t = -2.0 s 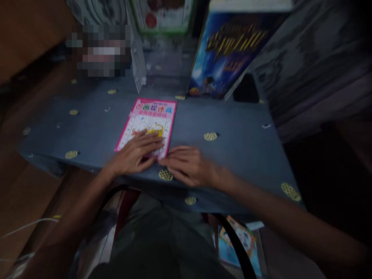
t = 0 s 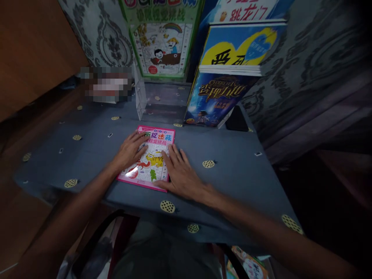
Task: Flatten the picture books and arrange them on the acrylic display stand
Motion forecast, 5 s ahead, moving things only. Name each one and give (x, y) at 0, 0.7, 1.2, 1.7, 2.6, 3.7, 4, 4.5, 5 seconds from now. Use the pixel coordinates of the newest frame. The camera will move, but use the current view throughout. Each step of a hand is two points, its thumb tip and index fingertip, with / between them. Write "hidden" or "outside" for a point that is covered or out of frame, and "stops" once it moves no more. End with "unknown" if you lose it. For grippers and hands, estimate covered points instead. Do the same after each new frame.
pink picture book with tiger and fox: (149, 156) (147, 156) (155, 156) (162, 153) (168, 125) (171, 128) (168, 126) (164, 118) (159, 92)
left hand: (147, 146)/(149, 138) (138, 138)/(139, 134) (143, 136)/(143, 132) (148, 129)/(152, 129) (144, 107)/(149, 112) (155, 137)/(146, 123) (154, 134)/(141, 124) (153, 124)/(141, 117) (145, 93)/(138, 87)
right hand: (151, 181)/(161, 150) (152, 198)/(159, 156) (162, 162)/(168, 144) (179, 144)/(179, 133) (191, 126)/(190, 120) (186, 140)/(188, 132) (191, 137)/(188, 129) (187, 130)/(180, 127) (183, 97)/(179, 97)

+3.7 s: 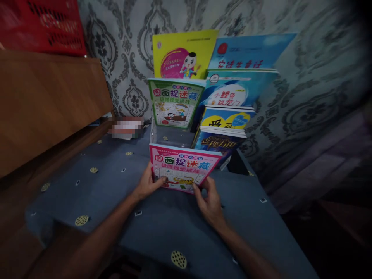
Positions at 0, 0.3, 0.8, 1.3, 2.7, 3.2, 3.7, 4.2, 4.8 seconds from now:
pink picture book with tiger and fox: (180, 171) (177, 170) (175, 163) (172, 144) (171, 87) (174, 101) (173, 104) stops
left hand: (167, 179)/(158, 165) (165, 175)/(155, 165) (165, 167)/(155, 160) (161, 143)/(155, 137) (157, 91)/(153, 86) (156, 103)/(154, 98) (155, 106)/(151, 99) (154, 103)/(154, 97) (154, 101)/(154, 96)
right hand: (193, 184)/(194, 176) (197, 182)/(194, 174) (194, 176)/(188, 171) (190, 149)/(187, 149) (194, 97)/(192, 96) (196, 99)/(192, 97) (198, 103)/(192, 95) (194, 104)/(191, 96) (191, 106)/(191, 92)

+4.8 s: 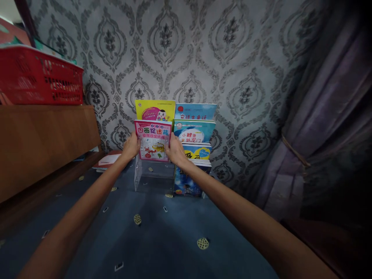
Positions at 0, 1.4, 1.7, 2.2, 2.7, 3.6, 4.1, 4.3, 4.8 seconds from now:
right hand: (167, 144)/(166, 133) (161, 147)/(160, 135) (160, 147)/(159, 135) (161, 152)/(158, 138) (159, 147)/(157, 135) (159, 148)/(157, 138) (159, 149)/(157, 139) (159, 150)/(157, 140) (159, 154)/(156, 144)

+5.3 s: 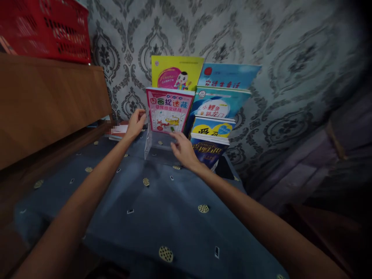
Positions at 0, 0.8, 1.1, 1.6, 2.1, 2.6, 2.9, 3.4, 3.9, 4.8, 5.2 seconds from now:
orange-brown picture book: (120, 129) (120, 129) (126, 128) (124, 130) (123, 134) (123, 150) (127, 168) (143, 190) (166, 200) (196, 211) (196, 211)
left hand: (144, 116)/(146, 114) (131, 142)/(129, 132) (128, 140)/(128, 137) (125, 136)/(123, 138) (122, 145)/(127, 139) (129, 161)/(131, 161) (138, 178)/(139, 179) (136, 175)/(133, 173) (141, 196)/(138, 193) (169, 216)/(166, 214) (168, 217)/(167, 216)
right hand: (171, 144)/(166, 136) (160, 187)/(153, 180) (159, 187)/(153, 181) (159, 187)/(153, 183) (159, 187)/(153, 183) (159, 187)/(153, 183) (159, 186)/(153, 180) (163, 179)/(160, 175) (175, 180)/(170, 179) (189, 195)/(181, 191) (169, 197)/(159, 193)

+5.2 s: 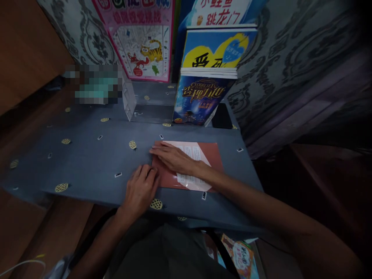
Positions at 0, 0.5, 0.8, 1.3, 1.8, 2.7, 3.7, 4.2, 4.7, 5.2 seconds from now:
orange-brown picture book: (188, 165) (188, 165) (188, 165) (188, 165) (188, 165) (188, 165) (188, 165) (188, 160) (185, 159) (177, 161)
left hand: (157, 175)/(157, 174) (145, 165)/(151, 160) (141, 172)/(145, 165) (155, 180)/(161, 173) (165, 168)/(165, 160) (168, 172)/(165, 161) (187, 193)/(188, 176) (177, 179)/(180, 180) (162, 161)/(155, 173) (151, 153)/(148, 158)
right hand: (158, 156)/(147, 154) (160, 165)/(147, 165) (160, 190)/(146, 190) (159, 158)/(151, 150) (185, 156)/(178, 145) (213, 192)/(211, 160) (215, 145)/(204, 141) (215, 152)/(205, 149) (242, 150)/(214, 155) (198, 159)/(187, 155)

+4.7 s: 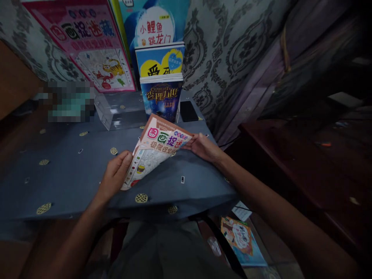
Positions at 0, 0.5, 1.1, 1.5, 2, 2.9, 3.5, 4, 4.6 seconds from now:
orange-brown picture book: (156, 150) (150, 153) (156, 163) (157, 161) (157, 161) (157, 161) (157, 161) (156, 158) (145, 161)
left hand: (135, 155)/(133, 167) (127, 152)/(127, 158) (139, 161)/(141, 157) (139, 163)/(142, 158) (139, 163)/(142, 156) (140, 163)/(143, 157) (155, 176)/(153, 166) (154, 187)/(164, 177) (163, 154)/(157, 148)
right hand: (196, 133)/(183, 144) (165, 147)/(160, 148) (167, 145)/(174, 149) (130, 153)/(128, 145) (162, 146)/(157, 137) (169, 166)/(166, 149) (173, 200)/(166, 164) (168, 230)/(144, 198) (173, 124)/(163, 121)

